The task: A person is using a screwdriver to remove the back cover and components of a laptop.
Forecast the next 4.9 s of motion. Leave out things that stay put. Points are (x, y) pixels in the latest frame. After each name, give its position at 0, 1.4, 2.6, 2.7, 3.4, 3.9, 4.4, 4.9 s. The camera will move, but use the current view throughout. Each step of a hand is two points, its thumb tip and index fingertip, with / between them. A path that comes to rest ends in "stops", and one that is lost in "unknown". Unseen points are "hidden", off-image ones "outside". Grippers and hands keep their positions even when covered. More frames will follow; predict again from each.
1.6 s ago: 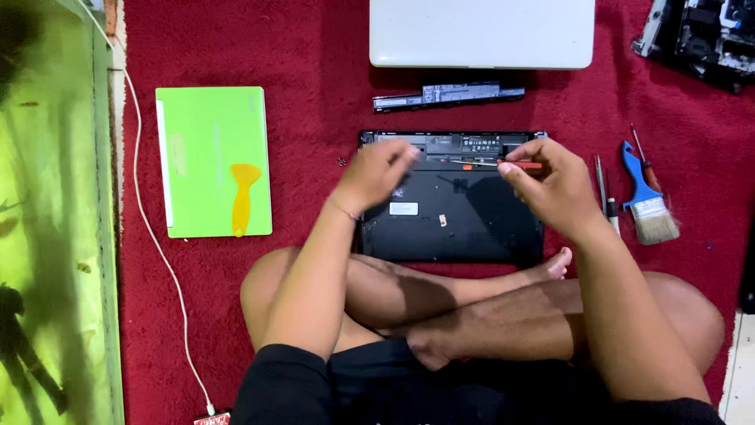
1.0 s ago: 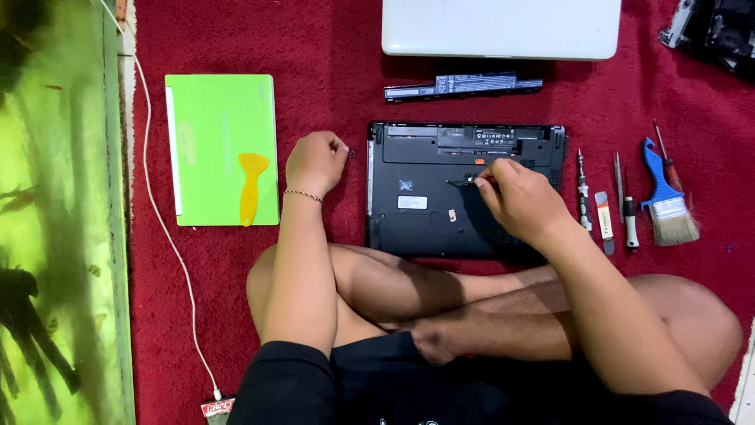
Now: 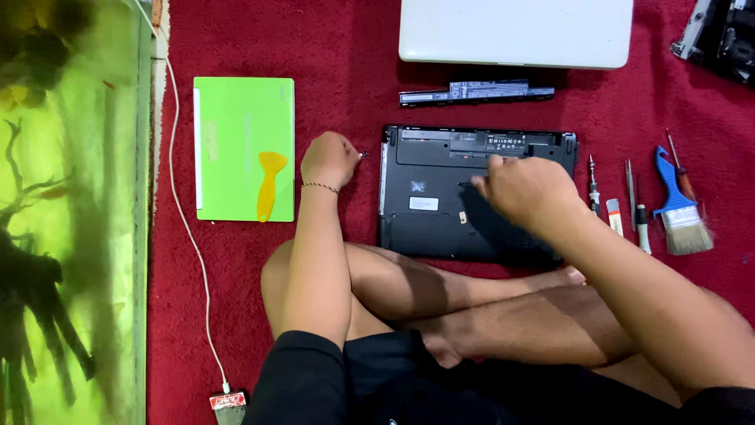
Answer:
red-handled screwdriver: (481, 179) (466, 176) (469, 178) (471, 180) (473, 181) (504, 182) (549, 195) (451, 215)
left hand: (350, 156)/(356, 161) (449, 188)/(450, 176) (452, 190)/(453, 177) (451, 190)/(453, 177) (452, 187)/(455, 179) (457, 186)/(453, 181) (461, 175)/(449, 169) (362, 143)/(360, 151)
right hand: (485, 181)/(504, 177) (481, 181)/(482, 170) (479, 196)/(479, 180) (482, 184)/(484, 176) (479, 198)/(487, 182) (508, 193)/(511, 180) (564, 199)/(571, 195) (458, 222)/(460, 213)

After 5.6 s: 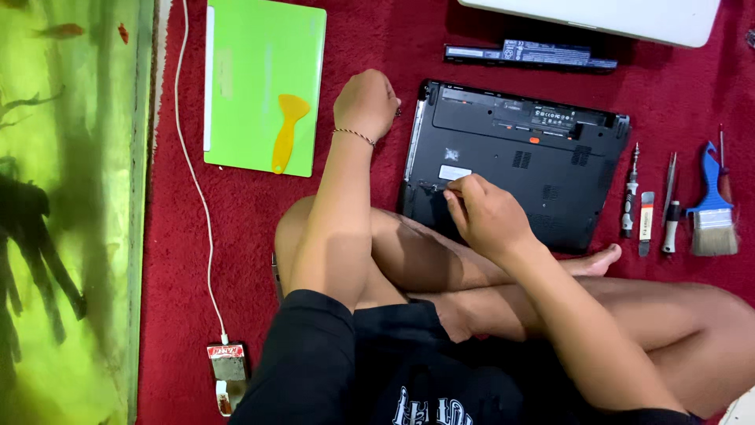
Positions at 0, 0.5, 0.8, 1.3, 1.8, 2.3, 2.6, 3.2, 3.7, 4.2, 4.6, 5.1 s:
red-handled screwdriver: (448, 190) (441, 190) (429, 187) (423, 190) (417, 193) (417, 194) (417, 192) (416, 187) (419, 184) (424, 192) (428, 193) (460, 186)
left hand: (395, 101)/(392, 115) (399, 103)/(393, 118) (402, 110)/(399, 117) (399, 152)/(399, 148) (422, 183)/(426, 170) (419, 192)/(420, 185) (433, 190)/(429, 183) (428, 180)/(423, 174) (428, 191)/(425, 178) (415, 189)/(416, 180) stops
right hand: (451, 197)/(455, 190) (446, 200)/(452, 195) (431, 195)/(448, 190) (432, 180)/(433, 178) (424, 197)/(429, 180) (429, 196)/(430, 177) (441, 198)/(432, 180) (441, 192)/(439, 175) (434, 194)/(439, 173) (438, 190)/(443, 175) (433, 204)/(433, 178) (465, 187)/(466, 174)

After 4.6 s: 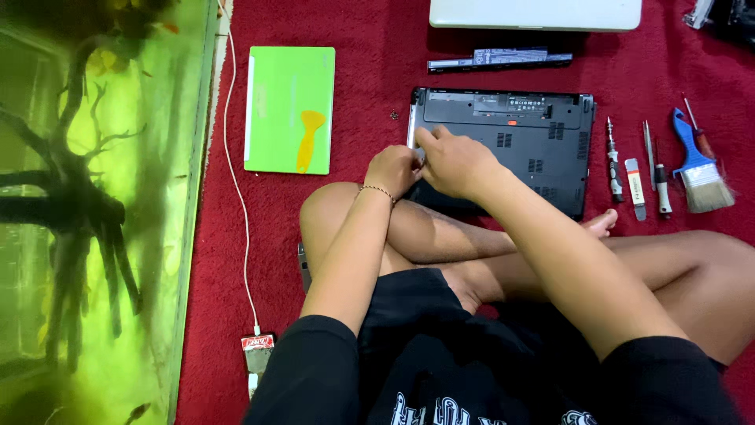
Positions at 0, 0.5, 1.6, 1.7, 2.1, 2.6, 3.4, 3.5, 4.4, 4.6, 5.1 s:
red-handled screwdriver: (421, 159) (445, 147) (516, 169) (516, 169) (508, 167) (499, 165) (486, 162) (484, 162) (490, 167) (490, 165) (497, 157)
left hand: (420, 171)/(419, 169) (420, 170)/(418, 171) (422, 169)/(414, 168) (423, 165)/(415, 166) (392, 129)/(390, 132) (391, 123)/(388, 128) (478, 166)/(483, 153) (494, 165)/(499, 163) (498, 176)/(497, 164) (491, 171)/(490, 167) (498, 170)/(497, 167)
right hand: (425, 166)/(424, 147) (448, 145)/(449, 139) (521, 173)/(522, 168) (521, 173)/(521, 167) (508, 168)/(514, 166) (505, 167)/(501, 166) (493, 165)/(496, 157) (489, 161)/(497, 154) (505, 166)/(505, 156) (498, 168)/(501, 156) (500, 158)/(515, 144)

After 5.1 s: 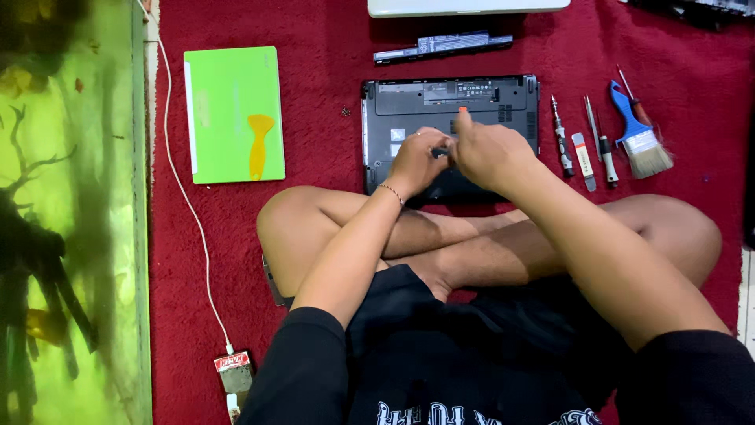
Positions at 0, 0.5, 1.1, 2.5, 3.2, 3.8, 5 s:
red-handled screwdriver: (451, 144) (443, 148) (443, 153) (476, 144) (518, 149) (514, 151) hidden
left hand: (455, 156)/(453, 153) (449, 155)/(445, 152) (435, 166)/(437, 144) (441, 162)/(437, 160) (444, 160)/(437, 155) (443, 162)/(440, 158) (333, 117)/(334, 117)
right hand: (453, 144)/(467, 129) (458, 149)/(463, 143) (450, 148)/(459, 139) (478, 152)/(487, 139) (524, 154)/(529, 141) (518, 155)/(525, 149) (509, 155)/(519, 150)

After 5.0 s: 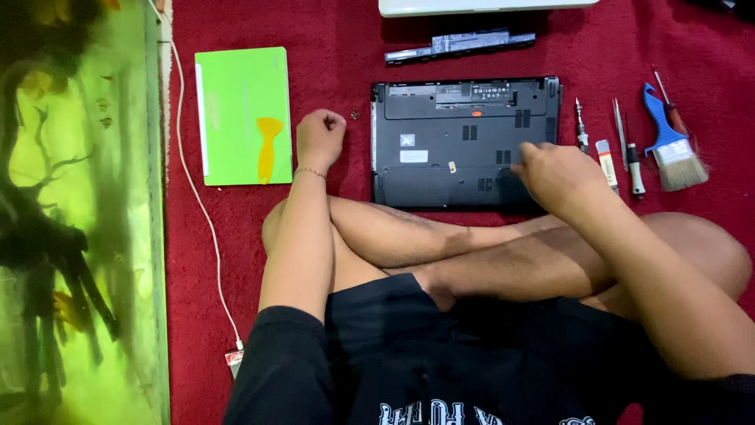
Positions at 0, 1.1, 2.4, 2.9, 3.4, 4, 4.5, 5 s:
red-handled screwdriver: hidden (517, 161) (518, 153) (514, 153) (519, 152) (519, 152) (591, 139) (586, 142)
left hand: (341, 123)/(342, 123) (450, 218)/(476, 169) (491, 181)/(492, 158) (495, 164)/(492, 155) (498, 163)/(495, 154) (496, 162)/(496, 155) (481, 140)/(480, 142) (337, 113)/(335, 108)
right hand: (521, 169)/(531, 163) (521, 161)/(525, 145) (532, 142)/(533, 135) (527, 141)/(530, 135) (535, 150)/(533, 132) (529, 154)/(534, 143) (600, 141)/(605, 134) (597, 142)/(605, 135)

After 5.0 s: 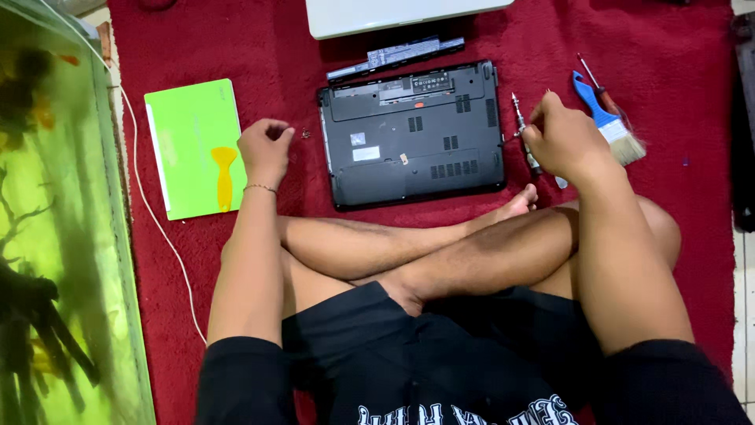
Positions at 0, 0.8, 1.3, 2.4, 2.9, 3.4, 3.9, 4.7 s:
red-handled screwdriver: (523, 132) (511, 138) (509, 137) (504, 137) (508, 139) stops
left hand: (290, 131)/(286, 127) (299, 139)/(300, 135) (298, 139)/(300, 131) (330, 151)/(325, 153) (332, 165)/(325, 153) (321, 184)/(316, 174) (333, 186)/(329, 176) (337, 186)/(332, 170)
right hand: (532, 131)/(540, 123) (515, 140)/(520, 137) (511, 138)/(518, 136) (504, 132)/(530, 139) (508, 135)/(538, 131) (514, 140)/(515, 116) stops

